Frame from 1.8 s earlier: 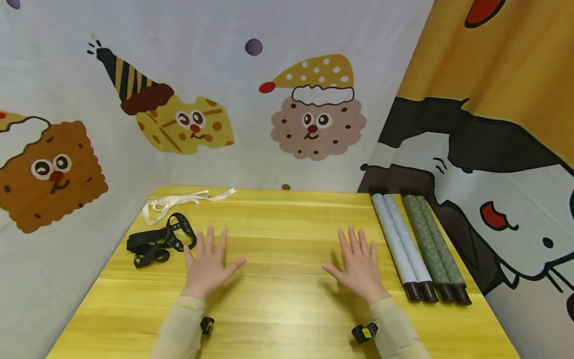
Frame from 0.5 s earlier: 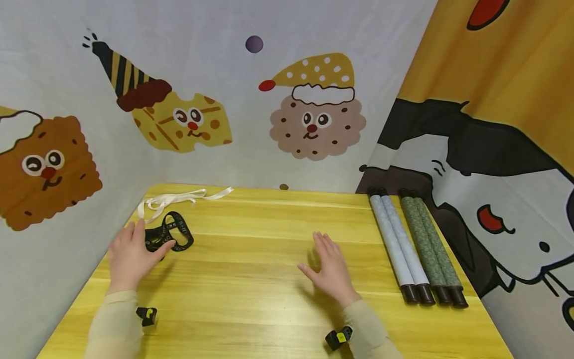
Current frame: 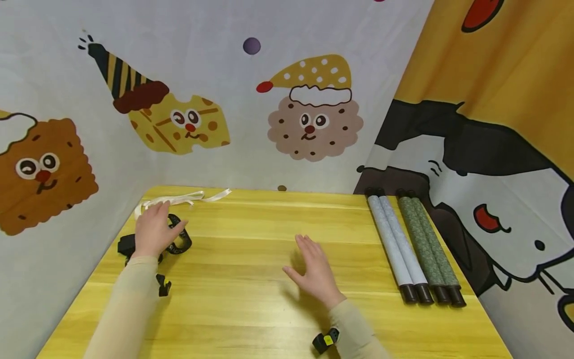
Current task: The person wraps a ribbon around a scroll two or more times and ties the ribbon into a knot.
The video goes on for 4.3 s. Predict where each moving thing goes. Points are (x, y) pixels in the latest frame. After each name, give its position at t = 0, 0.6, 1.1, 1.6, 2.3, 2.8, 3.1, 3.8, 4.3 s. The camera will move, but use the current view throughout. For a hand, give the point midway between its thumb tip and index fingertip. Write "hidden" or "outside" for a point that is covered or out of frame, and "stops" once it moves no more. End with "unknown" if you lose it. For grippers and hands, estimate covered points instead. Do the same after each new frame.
white satin ribbon: (178, 199) (178, 199) (178, 199) (177, 201) (192, 212) (207, 216) (209, 220) (268, 234) (268, 242)
left hand: (176, 213) (205, 205) (220, 203) (218, 215) (260, 227) (284, 246) (282, 249) (241, 239) (219, 245)
right hand: (292, 253) (287, 258) (299, 262) (302, 260) (292, 247) (291, 238) (304, 236) (370, 230) (396, 234)

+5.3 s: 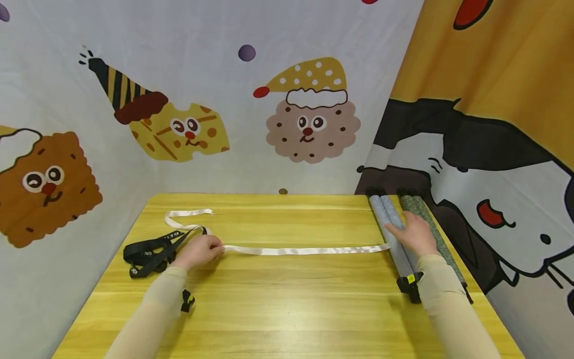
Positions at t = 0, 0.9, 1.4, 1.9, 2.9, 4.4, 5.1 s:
light blue scroll: (398, 245) (398, 243) (398, 243) (398, 242) (401, 226) (323, 244) (313, 246)
right hand: (398, 220) (396, 234) (397, 235) (399, 234) (402, 220) (320, 237) (313, 236)

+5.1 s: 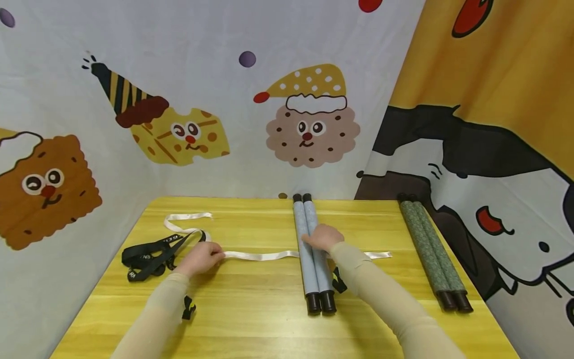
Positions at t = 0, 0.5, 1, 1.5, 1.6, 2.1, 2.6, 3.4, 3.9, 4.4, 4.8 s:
white satin ribbon: (267, 256) (268, 257) (269, 253) (288, 253) (291, 253) (328, 247) stops
left hand: (224, 259) (225, 257) (227, 253) (232, 250) (232, 249) (233, 251) (235, 250) (237, 250) (237, 241) (251, 253) (251, 261)
right hand: (312, 241) (342, 256) (355, 250) (397, 228) (407, 224) (442, 211) (429, 214) (365, 251) (372, 238) (383, 248) (382, 257)

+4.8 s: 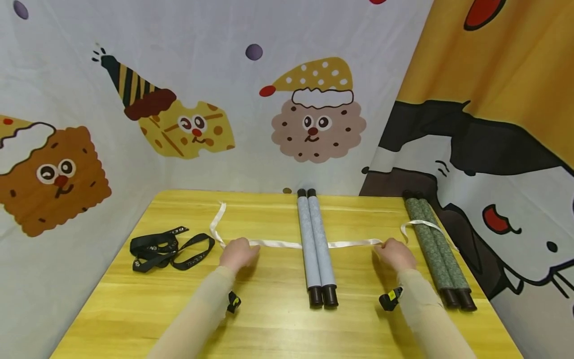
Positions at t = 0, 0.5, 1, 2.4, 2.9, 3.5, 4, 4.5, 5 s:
white satin ribbon: (331, 244) (331, 244) (331, 243) (322, 239) (319, 240) (317, 225) (311, 219) (304, 220) (301, 226)
light blue scroll: (315, 244) (315, 244) (315, 244) (307, 244) stops
left hand: (255, 254) (265, 236) (268, 234) (264, 216) (270, 211) (292, 212) (299, 212) (301, 216) (296, 216)
right hand: (385, 253) (368, 244) (362, 240) (337, 220) (333, 219) (322, 208) (313, 204) (303, 207) (306, 210)

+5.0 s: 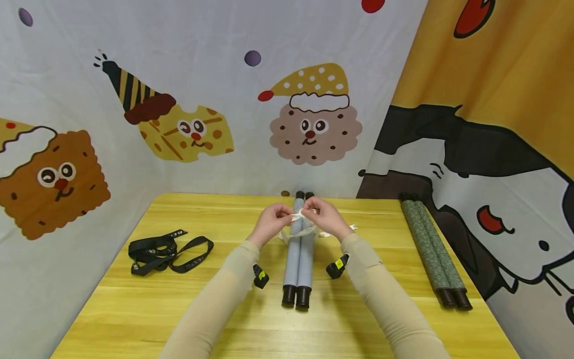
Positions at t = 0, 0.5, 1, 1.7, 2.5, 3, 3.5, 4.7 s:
white satin ribbon: (300, 227) (300, 225) (306, 224) (307, 223) (305, 212) (304, 212) (302, 231) (301, 239)
left hand: (294, 217) (291, 215) (302, 216) (307, 220) (288, 210) (283, 208) (256, 219) (242, 231)
right hand: (304, 211) (306, 207) (308, 208) (309, 211) (324, 206) (330, 206) (357, 224) (359, 249)

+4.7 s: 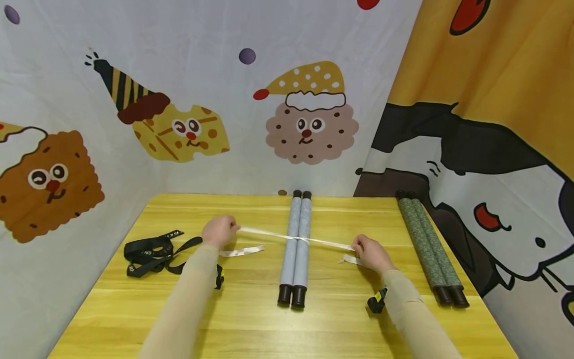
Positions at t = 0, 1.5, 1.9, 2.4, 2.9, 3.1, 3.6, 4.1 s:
left hand: (238, 232) (254, 238) (255, 236) (275, 223) (286, 217) (287, 217) (286, 218) (287, 223)
right hand: (357, 248) (356, 249) (355, 249) (355, 249) (353, 241) (352, 242) (351, 261) (349, 240)

